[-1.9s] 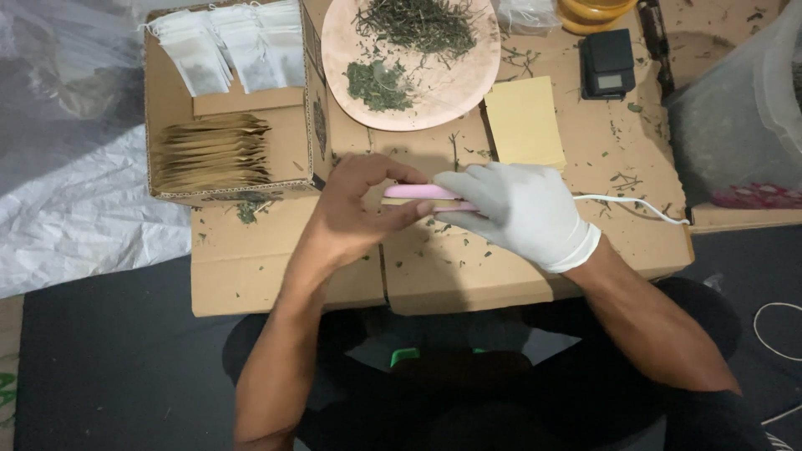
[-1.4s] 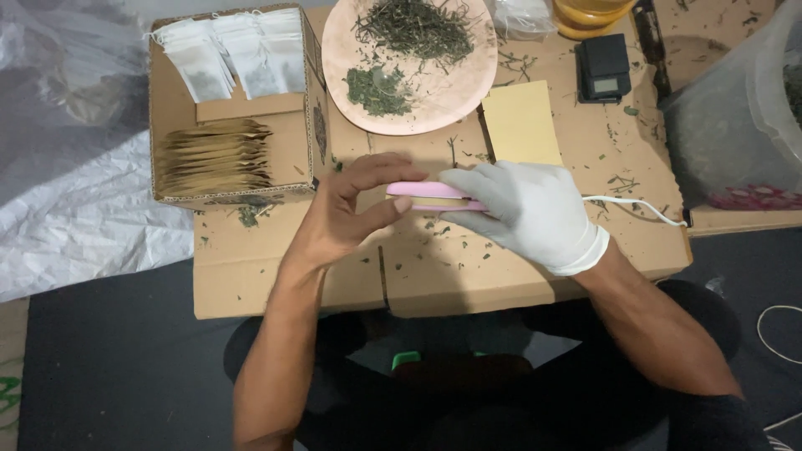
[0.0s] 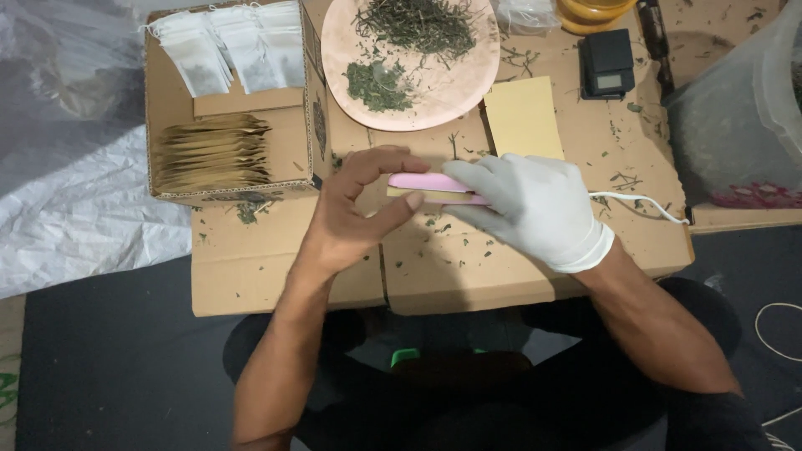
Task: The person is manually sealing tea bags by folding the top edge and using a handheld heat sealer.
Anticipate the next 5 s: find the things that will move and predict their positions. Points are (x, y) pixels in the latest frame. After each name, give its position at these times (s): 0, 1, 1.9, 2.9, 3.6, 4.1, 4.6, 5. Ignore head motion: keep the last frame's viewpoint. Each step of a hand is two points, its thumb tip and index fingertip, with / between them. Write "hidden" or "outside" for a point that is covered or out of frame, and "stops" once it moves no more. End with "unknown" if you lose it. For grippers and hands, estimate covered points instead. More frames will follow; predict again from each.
pink handheld heat sealer: (454, 189) (471, 173) (592, 119) (600, 147) (603, 165) stops
brown paper sachet: (429, 197) (423, 203) (401, 165) (397, 155) (409, 153) (390, 154) (247, 99) (281, 99)
left hand: (415, 197)/(422, 171) (402, 187)/(421, 183) (369, 158)/(388, 156) (369, 156)/(386, 146) (373, 156)/(393, 149) (361, 161)/(374, 149) (226, 92)/(207, 61) (273, 111)/(270, 90)
right hand: (448, 202)/(452, 173) (460, 194)/(454, 169) (586, 146)/(605, 103) (585, 170)/(614, 144) (477, 184)/(473, 156) (456, 173)/(448, 162) (451, 215)/(443, 190) (449, 211)/(443, 194)

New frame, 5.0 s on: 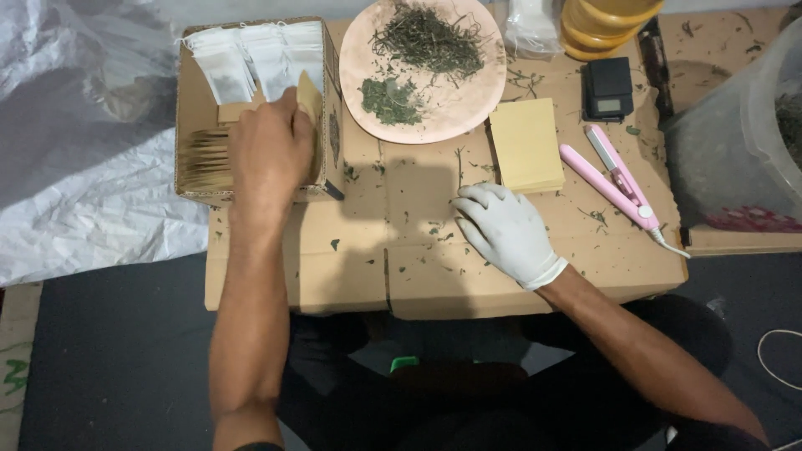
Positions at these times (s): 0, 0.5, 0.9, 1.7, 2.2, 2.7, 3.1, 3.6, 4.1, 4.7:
left hand: (300, 117)/(298, 97) (312, 131)/(308, 113) (318, 129)/(312, 117) (312, 122)/(302, 110) (210, 75)/(196, 62) (217, 60)/outside (199, 54)/(196, 4) (186, 39)/(187, 26) (224, 79)/(213, 45) (239, 68)/(212, 58)
right hand: (460, 220)/(455, 203) (460, 218)/(455, 201) (459, 218)/(454, 201) (436, 214)/(436, 213) (425, 217)/(416, 207) stops

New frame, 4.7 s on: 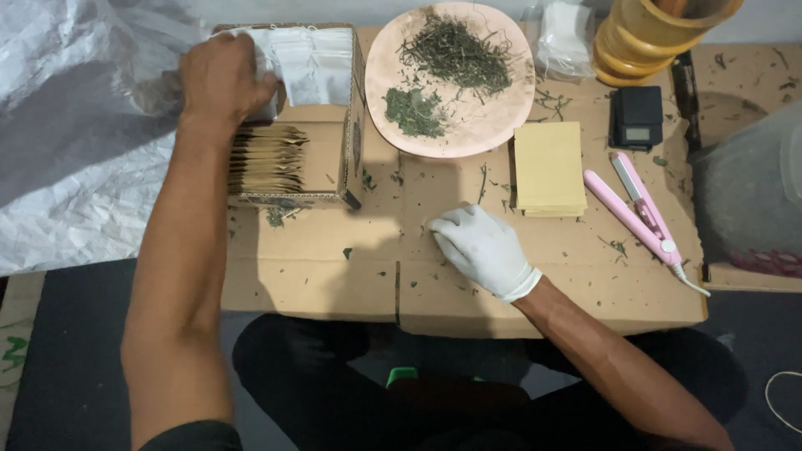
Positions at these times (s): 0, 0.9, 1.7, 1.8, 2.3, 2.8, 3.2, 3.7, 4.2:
white tea bag with string: hidden hidden (245, 37) (253, 38) (433, 162) (477, 198) (491, 211) (473, 230) (446, 217)
left hand: (266, 76)/(242, 65) (253, 99)/(248, 92) (246, 61)/(236, 57) (250, 59)/(240, 54) (414, 188)/(416, 179) (483, 227)/(459, 215) (484, 261)/(475, 218) (471, 235)/(454, 171) (446, 227)/(426, 167)
right hand: (443, 237)/(432, 225) (443, 238)/(435, 229) (441, 239)/(432, 228) (442, 239)/(432, 228) (463, 208)/(459, 180) (492, 192)/(478, 191) (506, 194)/(490, 193) (481, 219)/(480, 161) (593, 217)/(614, 167)

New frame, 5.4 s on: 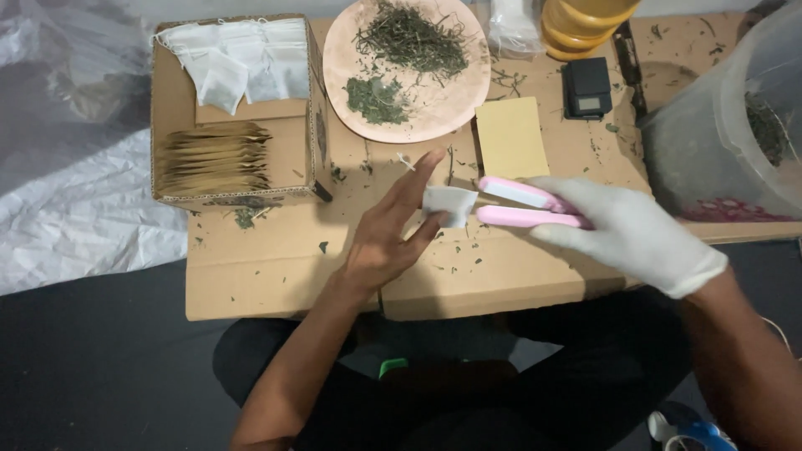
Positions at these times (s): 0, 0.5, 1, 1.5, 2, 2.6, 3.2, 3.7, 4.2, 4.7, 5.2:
pink handheld heat sealer: (551, 207) (477, 198) (484, 184) (485, 182) (489, 184) (493, 186) (493, 182) (486, 185) (484, 185) (480, 189) (473, 190)
left hand: (441, 221)/(435, 159) (441, 215)/(436, 158) (442, 209)/(437, 152) (442, 209)/(435, 153) (443, 211)/(431, 162) (444, 218)/(451, 194) (439, 212)/(450, 201) (418, 197)/(427, 186) (411, 186)/(423, 179) (424, 205)/(429, 197) (419, 201)/(428, 198)
right hand: (532, 235)/(520, 193) (472, 221)/(466, 177) (470, 211)/(465, 176) (470, 210)/(462, 176) (468, 213)/(462, 186) (462, 222)/(456, 196) (456, 215)/(450, 192) (451, 216)/(449, 193) stops

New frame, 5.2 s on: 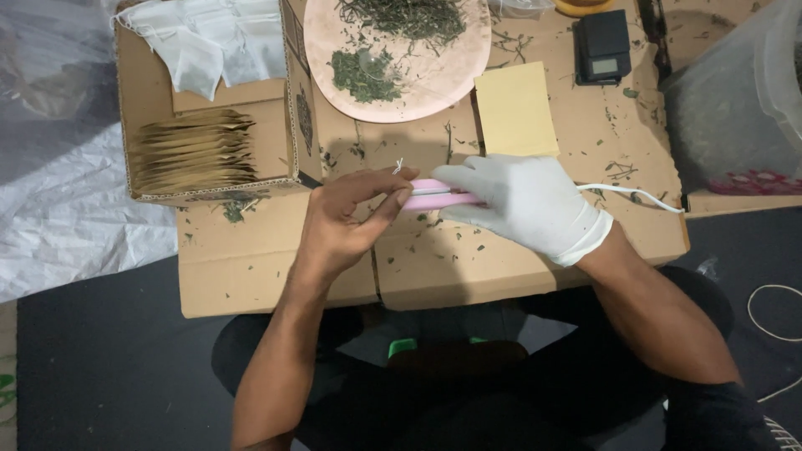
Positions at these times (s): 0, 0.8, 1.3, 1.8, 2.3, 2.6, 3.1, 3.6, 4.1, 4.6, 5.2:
pink handheld heat sealer: (451, 194) (453, 192) (458, 178) (459, 171) (460, 172) (461, 171) (461, 173) (452, 180) (452, 187) (451, 191) (438, 193)
left hand: (406, 193)/(415, 189) (401, 190)/(409, 173) (402, 192)/(382, 132) (410, 191)/(409, 170) (411, 188)/(411, 171) (413, 190)/(413, 173) (409, 194)/(414, 176) (419, 201)/(405, 153) (428, 201)/(430, 184) (427, 204)/(436, 196) (423, 204)/(418, 202)
right hand: (445, 211)/(439, 183) (441, 209)/(433, 179) (450, 199)/(444, 162) (440, 197)/(437, 158) (441, 196)/(437, 157) (443, 194)/(441, 155) (443, 197)/(440, 159) (443, 195)/(435, 162) (437, 202)/(438, 176) (437, 203)/(433, 179) (427, 199)/(435, 176)

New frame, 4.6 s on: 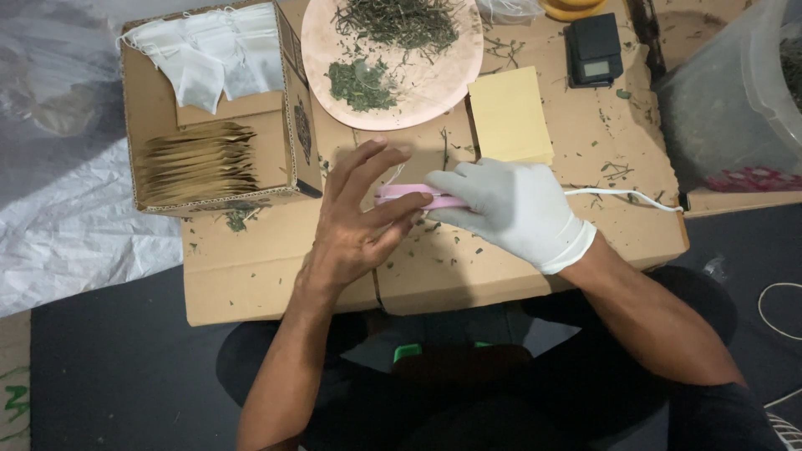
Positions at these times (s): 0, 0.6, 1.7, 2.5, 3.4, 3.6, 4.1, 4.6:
pink handheld heat sealer: (445, 198) (431, 200) (429, 202) (438, 192) (445, 177) stops
left hand: (422, 210)/(431, 203) (417, 211)/(412, 209) (399, 206)/(393, 200) (331, 162)/(363, 154) (412, 191)/(404, 189) (410, 187)/(404, 188) (411, 190)/(407, 185) (409, 194)/(408, 188)
right hand: (431, 210)/(427, 186) (421, 206)/(428, 183) (426, 206)/(419, 183) (428, 210)/(426, 176) (443, 199)/(430, 170) (429, 204)/(431, 166) stops

